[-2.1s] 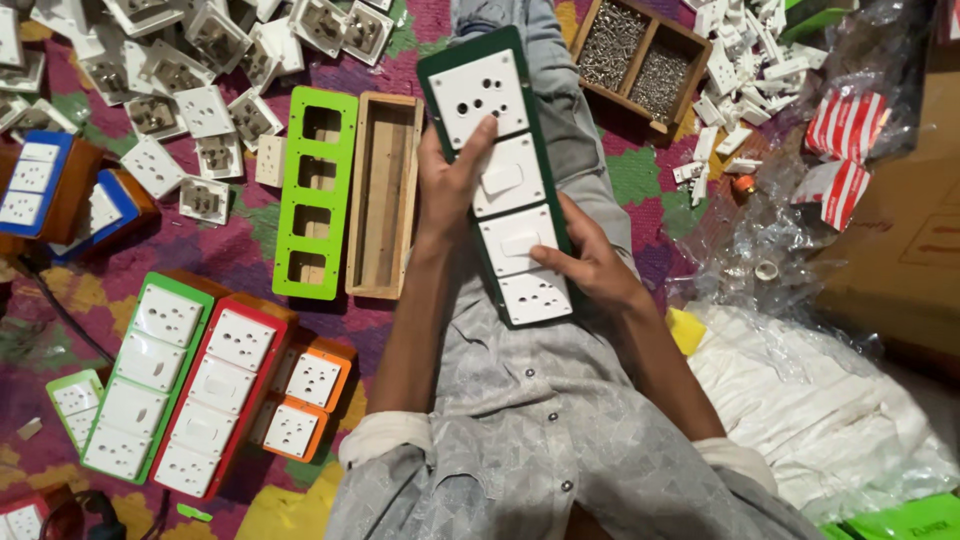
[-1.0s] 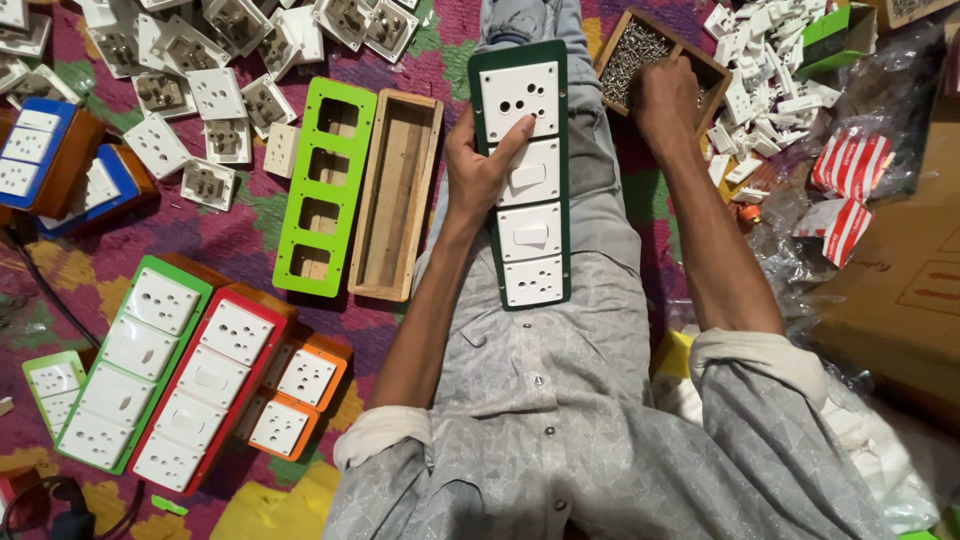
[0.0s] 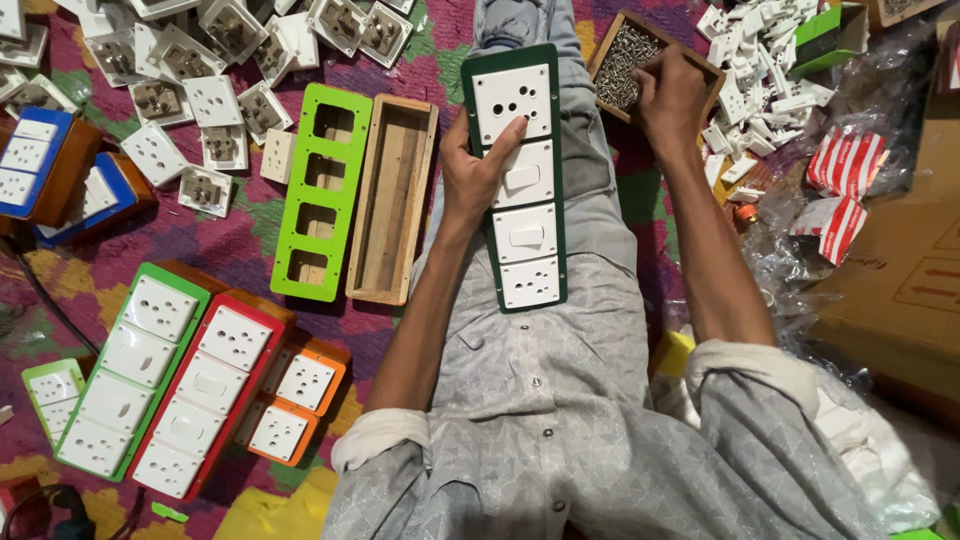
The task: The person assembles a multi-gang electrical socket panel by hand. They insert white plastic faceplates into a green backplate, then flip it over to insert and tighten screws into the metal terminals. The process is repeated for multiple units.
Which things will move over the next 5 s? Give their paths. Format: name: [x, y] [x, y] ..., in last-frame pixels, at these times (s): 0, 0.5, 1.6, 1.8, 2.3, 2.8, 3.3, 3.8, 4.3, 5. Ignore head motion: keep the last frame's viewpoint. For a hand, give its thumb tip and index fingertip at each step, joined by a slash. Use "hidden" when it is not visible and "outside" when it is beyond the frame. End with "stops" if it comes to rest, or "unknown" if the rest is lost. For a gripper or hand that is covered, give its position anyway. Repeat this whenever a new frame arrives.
dark green socket panel with white switches and sockets: [516, 177] [518, 178] [517, 179] [513, 178] [548, 153] [583, 266] [597, 240] [580, 149] [530, 165] [529, 169]
left hand: [520, 126]/[511, 105] [520, 125]/[512, 103] [518, 121]/[508, 99] [511, 121]/[502, 98] [532, 169]/[524, 100] [508, 292]/[518, 210] [532, 309]/[505, 214] [510, 269]/[544, 238] [488, 223]/[558, 220] [485, 218]/[545, 222]
right hand: [637, 67]/[647, 69] [593, 126]/[590, 117] [560, 142]/[559, 134] [546, 217]/[542, 204] [598, 191]/[597, 164] [626, 274]/[614, 235] [759, 54]/[738, 54] [660, 124]/[660, 116] [654, 129]/[663, 129] [562, 249]/[560, 237]

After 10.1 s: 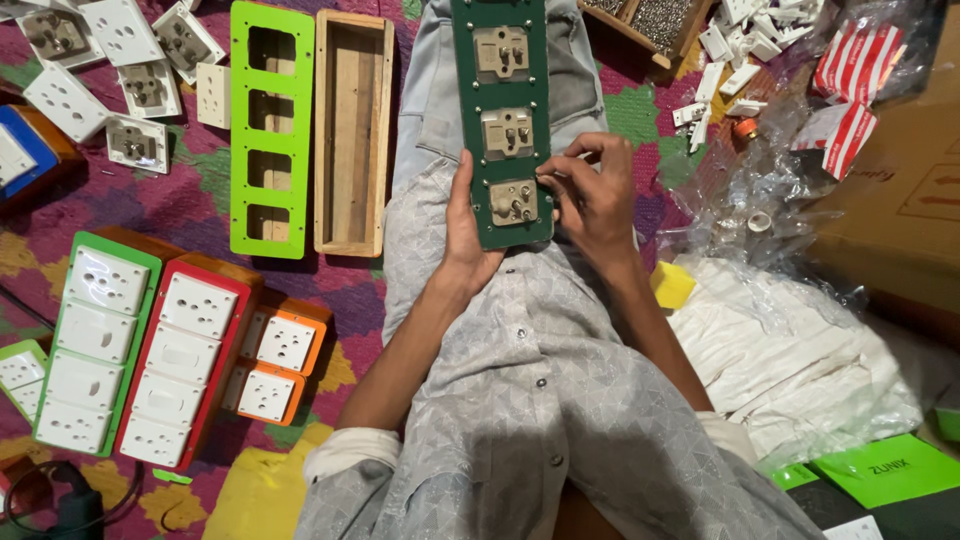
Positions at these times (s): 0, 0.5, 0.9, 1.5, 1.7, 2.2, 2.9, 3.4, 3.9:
left hand: [460, 154]/[529, 155] [461, 154]/[528, 154] [479, 181]/[525, 161] [482, 166]/[522, 162] [486, 171]/[523, 166] stops

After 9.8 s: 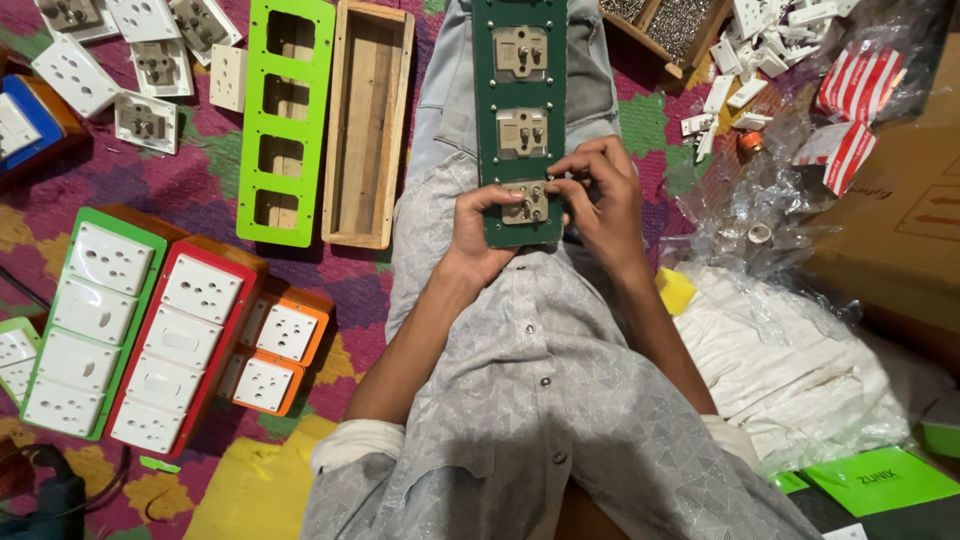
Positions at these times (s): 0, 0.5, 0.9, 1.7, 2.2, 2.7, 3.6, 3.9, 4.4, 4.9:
dark green socket panel with white switches and sockets: [521, 93] [521, 93] [519, 94] [514, 98] [515, 96] [507, 97] [421, 134] [443, 125] [450, 116] [472, 108]
left hand: [512, 195]/[547, 176] [512, 194]/[544, 175] [511, 202]/[543, 177] [513, 211]/[539, 176] [513, 209]/[547, 174] [510, 210]/[540, 183] [476, 266]/[493, 208] [485, 256]/[498, 189] [485, 251]/[507, 189] [496, 247]/[517, 189]
right hand: [561, 178]/[556, 169] [562, 176]/[557, 161] [550, 181]/[555, 172] [564, 181]/[554, 164] [567, 179]/[557, 165] [624, 159]/[617, 146] [515, 169]/[515, 150] [477, 124]/[481, 111] [463, 130]/[452, 102] [686, 12]/[688, 3]

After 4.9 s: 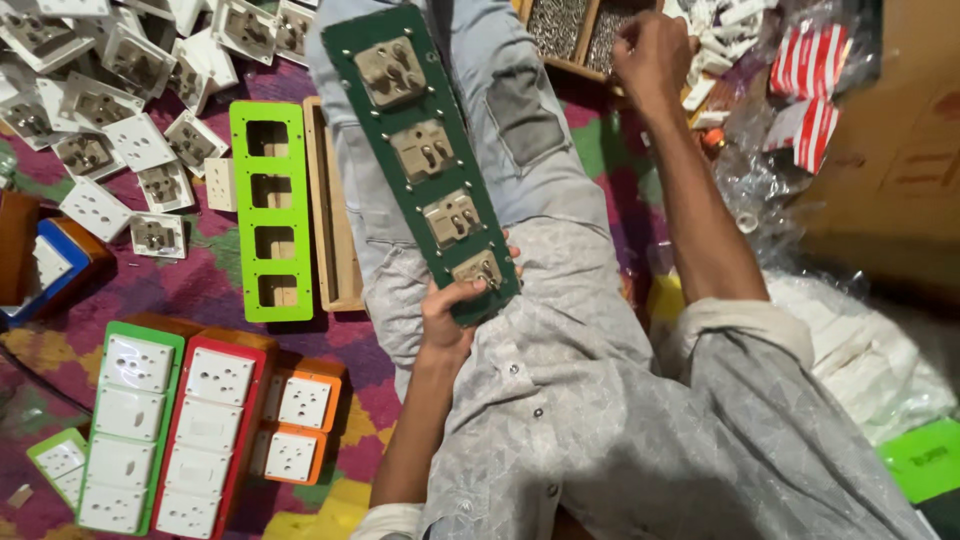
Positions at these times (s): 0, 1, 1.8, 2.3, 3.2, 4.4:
dark green socket panel with white switches and sockets: [430, 168] [486, 160] [487, 164] [485, 164] [485, 164] [562, 127]
left hand: [476, 289]/[489, 230] [499, 258]/[525, 225] [497, 265]/[517, 231] [496, 267]/[517, 231] [495, 266]/[513, 227] [567, 226]/[538, 186]
right hand: [619, 37]/[620, 29] [605, 65]/[608, 61] [528, 241]/[524, 227] [529, 240]/[521, 226] [530, 259]/[523, 232] [608, 243]/[628, 198]

